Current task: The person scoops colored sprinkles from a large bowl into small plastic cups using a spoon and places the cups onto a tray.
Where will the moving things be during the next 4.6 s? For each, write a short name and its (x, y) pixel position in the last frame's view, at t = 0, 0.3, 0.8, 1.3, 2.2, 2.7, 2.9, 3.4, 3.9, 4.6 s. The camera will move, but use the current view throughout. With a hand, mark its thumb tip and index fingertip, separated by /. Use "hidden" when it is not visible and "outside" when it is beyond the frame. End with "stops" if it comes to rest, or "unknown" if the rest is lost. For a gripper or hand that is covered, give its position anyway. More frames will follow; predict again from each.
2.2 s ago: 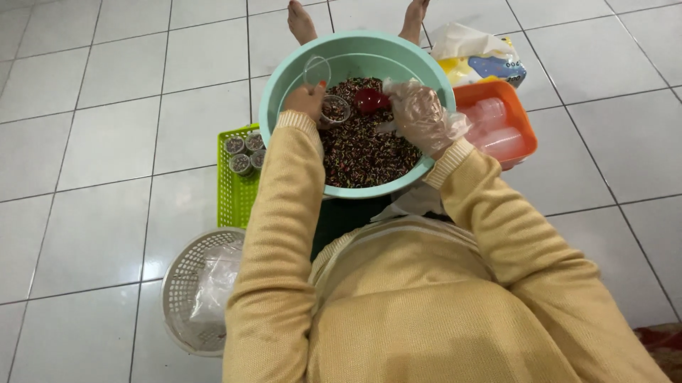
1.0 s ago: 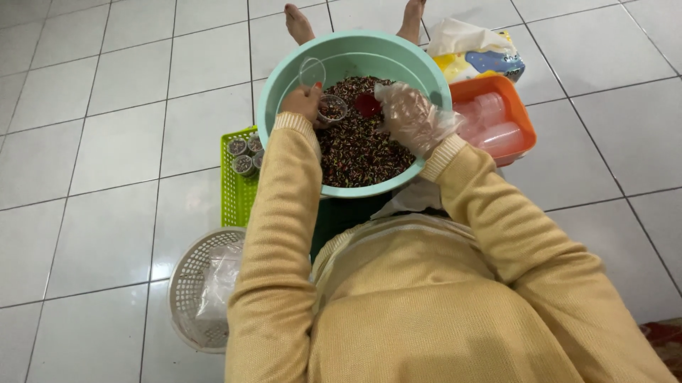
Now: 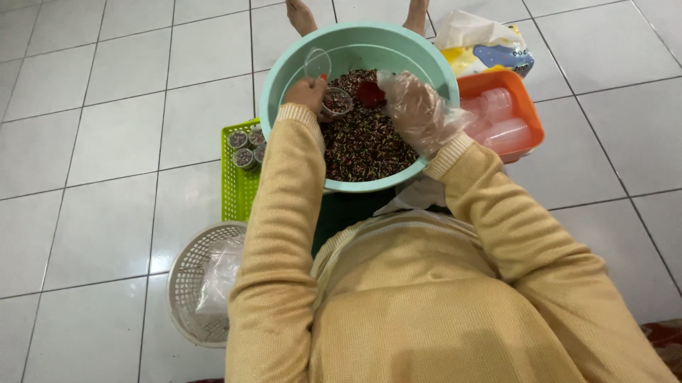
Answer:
red plastic spoon: (371, 94) (371, 99) (368, 87) (372, 90) (359, 74) (369, 97) (368, 102) (360, 84) (368, 100) (355, 79)
right hand: (406, 80)/(402, 75) (376, 116)/(371, 124) (390, 83)/(385, 81) (431, 97)/(397, 81) (407, 79)/(389, 66) (436, 74)/(397, 73) (428, 88)/(386, 85) (393, 89)/(382, 77) (397, 97)/(380, 89) (385, 80)/(373, 75)

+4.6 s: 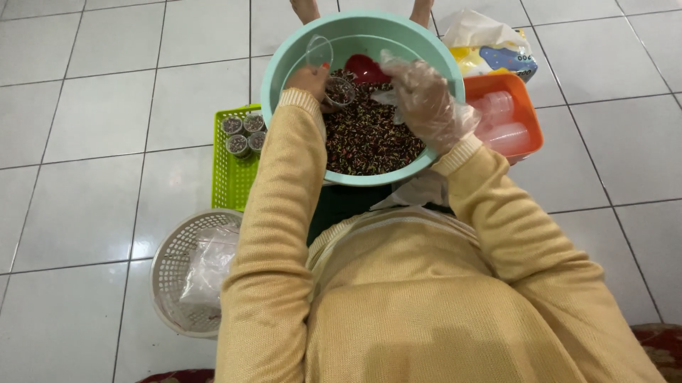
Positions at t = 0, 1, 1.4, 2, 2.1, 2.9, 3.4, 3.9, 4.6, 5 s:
red plastic spoon: (364, 69) (371, 71) (372, 83) (374, 76) (366, 65) (374, 95) (356, 71) (352, 75) (364, 95) (368, 87)
left hand: (324, 64)/(326, 79) (335, 70)/(326, 85) (326, 62)/(328, 77) (318, 59)/(326, 72) (322, 59)/(325, 80) (323, 57)/(325, 76) (324, 62)/(325, 79) (328, 60)/(330, 79) (323, 53)/(324, 64) (324, 55)/(308, 47)
right hand: (395, 72)/(383, 66) (386, 76)/(377, 70) (428, 78)/(389, 79) (429, 76)/(401, 73) (403, 70)/(391, 65) (405, 96)/(393, 80) (392, 74)/(379, 64) (382, 75)/(386, 89) (383, 86)/(375, 87) (391, 79)/(385, 81)

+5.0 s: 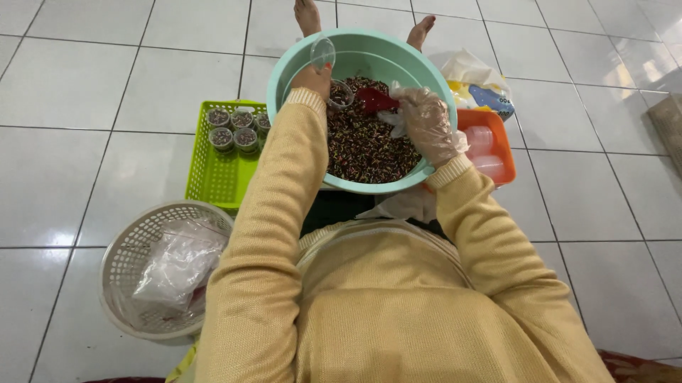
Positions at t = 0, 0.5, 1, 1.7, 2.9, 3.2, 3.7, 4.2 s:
red plastic spoon: (374, 100) (373, 85) (372, 109) (372, 89) (385, 72) (390, 91) (381, 103) (382, 104)
left hand: (328, 65)/(313, 55) (334, 68)/(333, 87) (333, 69)/(332, 84) (337, 72)/(332, 89) (333, 67)/(334, 86) (330, 63)/(331, 74) (330, 65)/(333, 78) (332, 65)/(334, 83)
right hand: (398, 97)/(391, 98) (408, 91)/(398, 86) (405, 111)/(395, 102) (408, 90)/(395, 88) (408, 63)/(427, 24) (407, 87)/(398, 87) (393, 110)/(394, 98) (393, 106)/(397, 104)

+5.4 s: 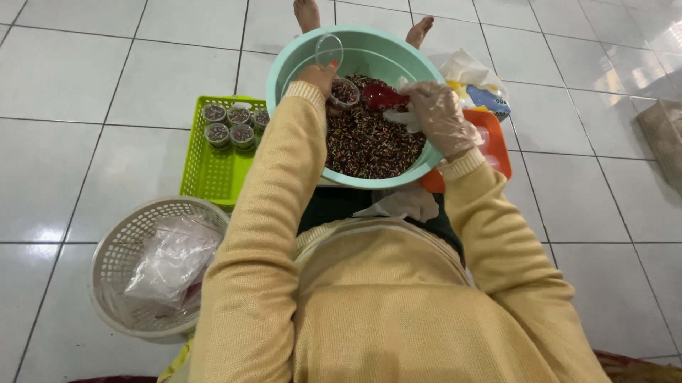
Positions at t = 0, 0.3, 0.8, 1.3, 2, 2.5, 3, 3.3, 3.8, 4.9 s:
red plastic spoon: (379, 96) (366, 79) (378, 102) (369, 79) (378, 95) (375, 88) (379, 97) (361, 80) (378, 101) (376, 104)
right hand: (417, 114)/(408, 102) (405, 73)/(389, 68) (388, 111)/(390, 99) (399, 71)/(389, 68) (400, 88)/(397, 96) (408, 86)/(397, 84) (392, 109)/(396, 94) (398, 74)/(387, 72) (399, 98)/(394, 98) (398, 109)/(393, 96)

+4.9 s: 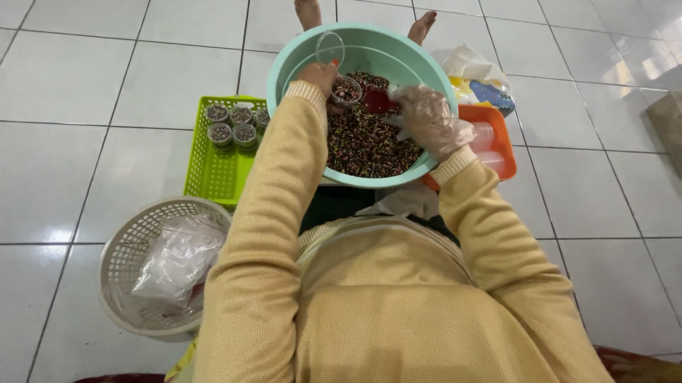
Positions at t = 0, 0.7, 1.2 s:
red plastic spoon: (378, 101) (389, 62) (382, 95)
right hand: (401, 105)/(396, 92) (427, 64)/(413, 62) (396, 89)/(393, 92)

